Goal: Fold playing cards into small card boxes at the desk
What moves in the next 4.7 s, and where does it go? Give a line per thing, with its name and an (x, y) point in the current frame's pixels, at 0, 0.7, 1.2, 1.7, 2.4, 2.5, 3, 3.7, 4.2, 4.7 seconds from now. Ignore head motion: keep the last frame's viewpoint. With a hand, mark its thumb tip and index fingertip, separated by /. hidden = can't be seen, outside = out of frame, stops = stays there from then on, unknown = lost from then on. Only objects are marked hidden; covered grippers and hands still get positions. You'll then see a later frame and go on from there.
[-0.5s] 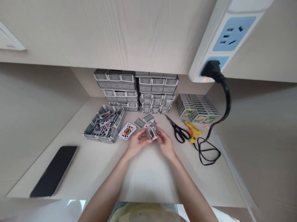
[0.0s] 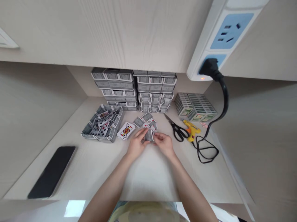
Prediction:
folded grey-backed card piece: (149, 135) (150, 137) (150, 137) (149, 133) (149, 136) (148, 135) (146, 141) (147, 132) (140, 123) (140, 123)
left hand: (148, 141)/(149, 129) (147, 141)/(150, 130) (147, 142)/(151, 130) (148, 140)/(148, 128) (149, 142)/(150, 130) (150, 140)/(148, 129) (142, 133)/(144, 141) (144, 135)/(144, 138) (141, 133)/(139, 127) (131, 135)/(127, 125)
right hand: (153, 136)/(152, 135) (152, 137)/(153, 137) (153, 136)/(155, 138) (154, 135)/(151, 134) (150, 138)/(152, 135) (149, 138)/(151, 135) (146, 146)/(148, 142) (149, 138)/(149, 135) (147, 139)/(147, 141) (148, 139)/(147, 141)

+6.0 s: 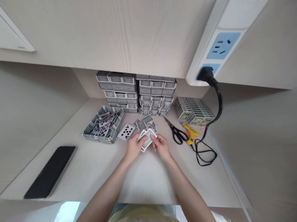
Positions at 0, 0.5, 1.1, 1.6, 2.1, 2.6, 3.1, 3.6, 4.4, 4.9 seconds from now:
spade number playing card: (150, 134) (150, 134) (155, 133) (155, 134) stops
right hand: (153, 137)/(153, 141) (161, 132)/(153, 135) (154, 137)/(155, 135) (153, 138)/(153, 138) (154, 137)/(153, 137) (153, 138)/(153, 138) (153, 138)/(152, 138) (154, 138)/(153, 138) (153, 138)/(154, 140) (152, 140)/(153, 140)

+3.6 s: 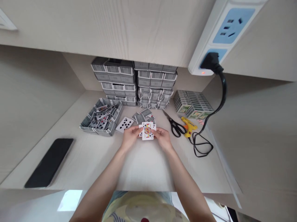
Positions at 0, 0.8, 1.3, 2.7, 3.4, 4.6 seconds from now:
left hand: (144, 129)/(143, 127) (145, 130)/(146, 128) (145, 130)/(143, 131) (147, 130)/(146, 135) (146, 131)/(145, 131) (148, 133)/(145, 135)

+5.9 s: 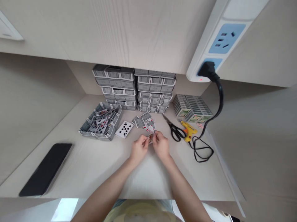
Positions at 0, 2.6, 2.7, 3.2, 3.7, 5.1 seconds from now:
jack of spades playing card: (150, 138) (167, 122) (164, 124) (152, 132) (150, 136) (148, 136)
left hand: (149, 140)/(148, 143) (164, 124)/(163, 125) (161, 125)/(159, 127) (151, 131)/(146, 131) (149, 133)/(146, 135) (145, 132)/(143, 127)

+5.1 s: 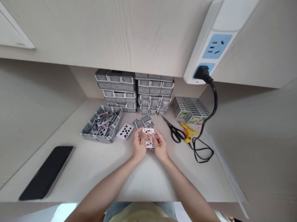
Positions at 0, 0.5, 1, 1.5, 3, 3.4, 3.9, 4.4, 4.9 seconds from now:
left hand: (145, 134)/(143, 129) (145, 134)/(143, 129) (145, 134)/(143, 128) (146, 135)/(144, 129) (144, 134)/(145, 133) (145, 135)/(145, 134) (145, 135)/(145, 134) (144, 136)/(146, 135) (144, 136)/(147, 136)
right hand: (152, 136)/(153, 129) (153, 136)/(153, 130) (153, 136)/(154, 129) (155, 135)/(154, 129) (152, 135)/(150, 134) stops

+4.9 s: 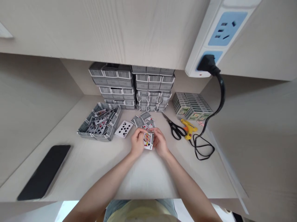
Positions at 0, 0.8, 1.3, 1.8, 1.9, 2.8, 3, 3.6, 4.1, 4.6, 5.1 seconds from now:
jack of spades playing card: (148, 141) (148, 140) (147, 140) (149, 143) (149, 143) (147, 147) (146, 148) (147, 137) (148, 138) (151, 134) (147, 135)
left hand: (143, 134)/(146, 134) (147, 131)/(149, 134) (149, 132)/(148, 137) (150, 133)/(148, 141) (150, 132)/(148, 140) (153, 136)/(146, 141) (152, 136)/(146, 142) (150, 135)/(146, 138) (147, 132)/(146, 133) (143, 127)/(147, 130) (143, 131)/(144, 131)
right hand: (154, 132)/(151, 133) (151, 134)/(151, 136) (151, 137)/(152, 138) (151, 136)/(153, 139) (152, 137)/(153, 139) (150, 140)/(153, 141) (149, 140)/(154, 142) (152, 135)/(152, 133) (151, 134)/(153, 136) (156, 130)/(154, 131) (152, 132)/(151, 133)

